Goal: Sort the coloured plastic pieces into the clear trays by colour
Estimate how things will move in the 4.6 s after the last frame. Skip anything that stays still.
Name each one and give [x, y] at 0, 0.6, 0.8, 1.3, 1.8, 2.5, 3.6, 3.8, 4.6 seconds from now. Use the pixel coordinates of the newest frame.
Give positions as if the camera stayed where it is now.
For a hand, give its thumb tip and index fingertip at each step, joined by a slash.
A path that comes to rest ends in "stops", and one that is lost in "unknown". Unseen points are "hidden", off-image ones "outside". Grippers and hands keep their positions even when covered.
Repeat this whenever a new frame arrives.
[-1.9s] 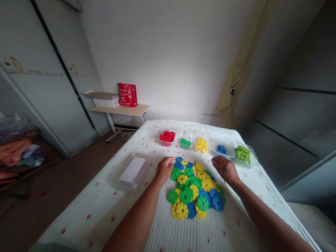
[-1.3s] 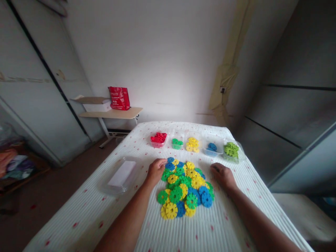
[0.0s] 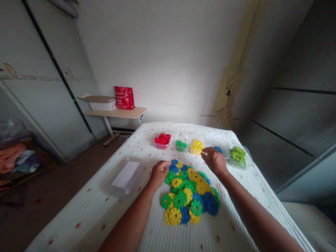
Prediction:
blue flower-shaped plastic disc: [212, 206] [212, 207] [213, 202] [219, 200] [216, 204] [216, 153] hidden hidden hidden
green flower-shaped plastic disc: [169, 178] [169, 178] [169, 178] [169, 178] [169, 178] [169, 178] [168, 176] [167, 174] [166, 171]
left hand: [166, 168]/[172, 164] [175, 172]/[176, 163] [173, 175]/[174, 167] [169, 174]/[172, 170] [169, 174]/[171, 170] [167, 173]/[171, 169] [167, 181]/[171, 172] [165, 180]/[170, 170] [167, 175]/[171, 167]
right hand: [203, 153]/[202, 153] [213, 215]/[208, 195] [213, 210]/[208, 195] [219, 206]/[214, 195] [218, 210]/[213, 197] [214, 155]/[212, 153] [213, 173]/[212, 176] stops

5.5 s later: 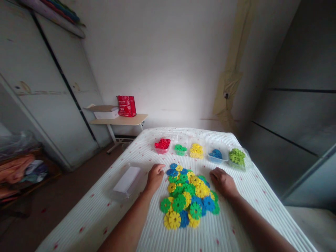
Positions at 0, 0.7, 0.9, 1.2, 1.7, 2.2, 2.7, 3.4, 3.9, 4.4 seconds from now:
yellow flower-shaped plastic disc: [202, 190] [202, 190] [202, 190] [200, 189] [208, 178] [204, 153] [194, 149] hidden hidden hidden
blue flower-shaped plastic disc: hidden [184, 171] [184, 171] [184, 171] [184, 171] [184, 171] [184, 171] [187, 170] [189, 161] [192, 153]
blue flower-shaped plastic disc: [173, 166] [173, 166] [173, 166] [173, 166] [173, 166] [173, 166] [173, 166] [173, 166] [172, 167] [192, 153]
right hand: [212, 174]/[212, 179] [211, 178]/[208, 177] [203, 192]/[200, 183] [200, 196]/[197, 186] [208, 182]/[206, 176] [204, 156]/[203, 150] [197, 163]/[193, 164] [186, 169]/[185, 165] [171, 168]/[172, 163] [190, 155]/[191, 152]

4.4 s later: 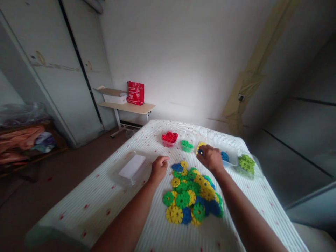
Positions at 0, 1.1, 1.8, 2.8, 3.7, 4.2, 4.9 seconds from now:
blue flower-shaped plastic disc: [201, 152] [224, 156] hidden hidden hidden hidden hidden
blue flower-shaped plastic disc: [177, 167] [177, 167] [177, 167] [178, 166] [178, 167] [178, 163] [191, 167]
left hand: [165, 162]/[169, 159] [171, 171]/[173, 171] [173, 189]/[179, 179] [177, 168]/[178, 164] [165, 164]/[170, 157] stops
right hand: [199, 154]/[200, 151] [220, 179]/[219, 181] [221, 179]/[219, 181] [220, 179]/[218, 182] [194, 168]/[191, 164] [176, 167]/[175, 163] [190, 168]/[188, 166]

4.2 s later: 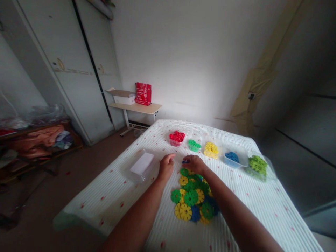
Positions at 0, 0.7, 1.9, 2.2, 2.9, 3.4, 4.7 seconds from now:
blue flower-shaped plastic disc: [185, 162] [199, 166] [232, 153] [234, 156] hidden hidden hidden
small bunch of yellow plastic discs: hidden hidden [215, 188] [215, 188] [218, 190] [223, 178] [211, 173]
left hand: [171, 161]/[176, 156] [171, 161]/[176, 157] [172, 161]/[176, 157] [177, 164]/[180, 159] [201, 220]/[204, 189] [196, 191]/[196, 176] [184, 175]/[185, 172]
right hand: [184, 166]/[183, 162] [198, 167]/[196, 164] [228, 152]/[229, 146] [228, 182]/[224, 180] [219, 196]/[216, 188] [223, 179]/[220, 180] [213, 174]/[210, 173]

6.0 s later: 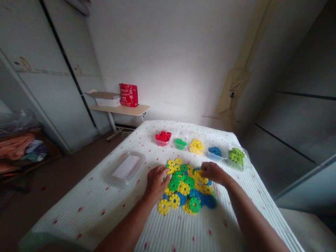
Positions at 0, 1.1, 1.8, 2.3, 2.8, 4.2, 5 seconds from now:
small bunch of yellow plastic discs: [200, 174] [197, 145] [197, 145] [197, 145] [197, 145] hidden hidden
small bunch of blue plastic discs: hidden [208, 181] [208, 179] [218, 173] [208, 178] [212, 171] [215, 158]
left hand: [169, 175]/[170, 171] [162, 172]/[166, 168] stops
right hand: [204, 174]/[203, 174] [213, 168]/[213, 170] [208, 185]/[205, 179] [219, 178]/[215, 174] [211, 183]/[205, 176] [209, 173]/[213, 174] [214, 158]/[217, 160]

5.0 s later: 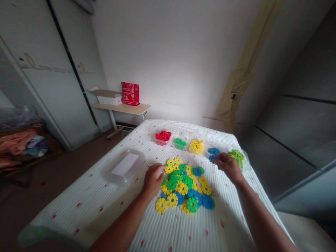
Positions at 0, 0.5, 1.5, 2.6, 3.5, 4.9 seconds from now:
small bunch of yellow plastic discs: [170, 162] [170, 162] [170, 163] [174, 161] [173, 160] [195, 145]
left hand: [162, 173]/[166, 169] [161, 173]/[166, 169] [171, 167]/[172, 162] [159, 157]/[161, 156] stops
right hand: [213, 159]/[216, 161] [208, 170]/[206, 172] [207, 171]/[205, 172] [178, 163]/[178, 160] [174, 163]/[174, 158] [207, 174]/[199, 165]

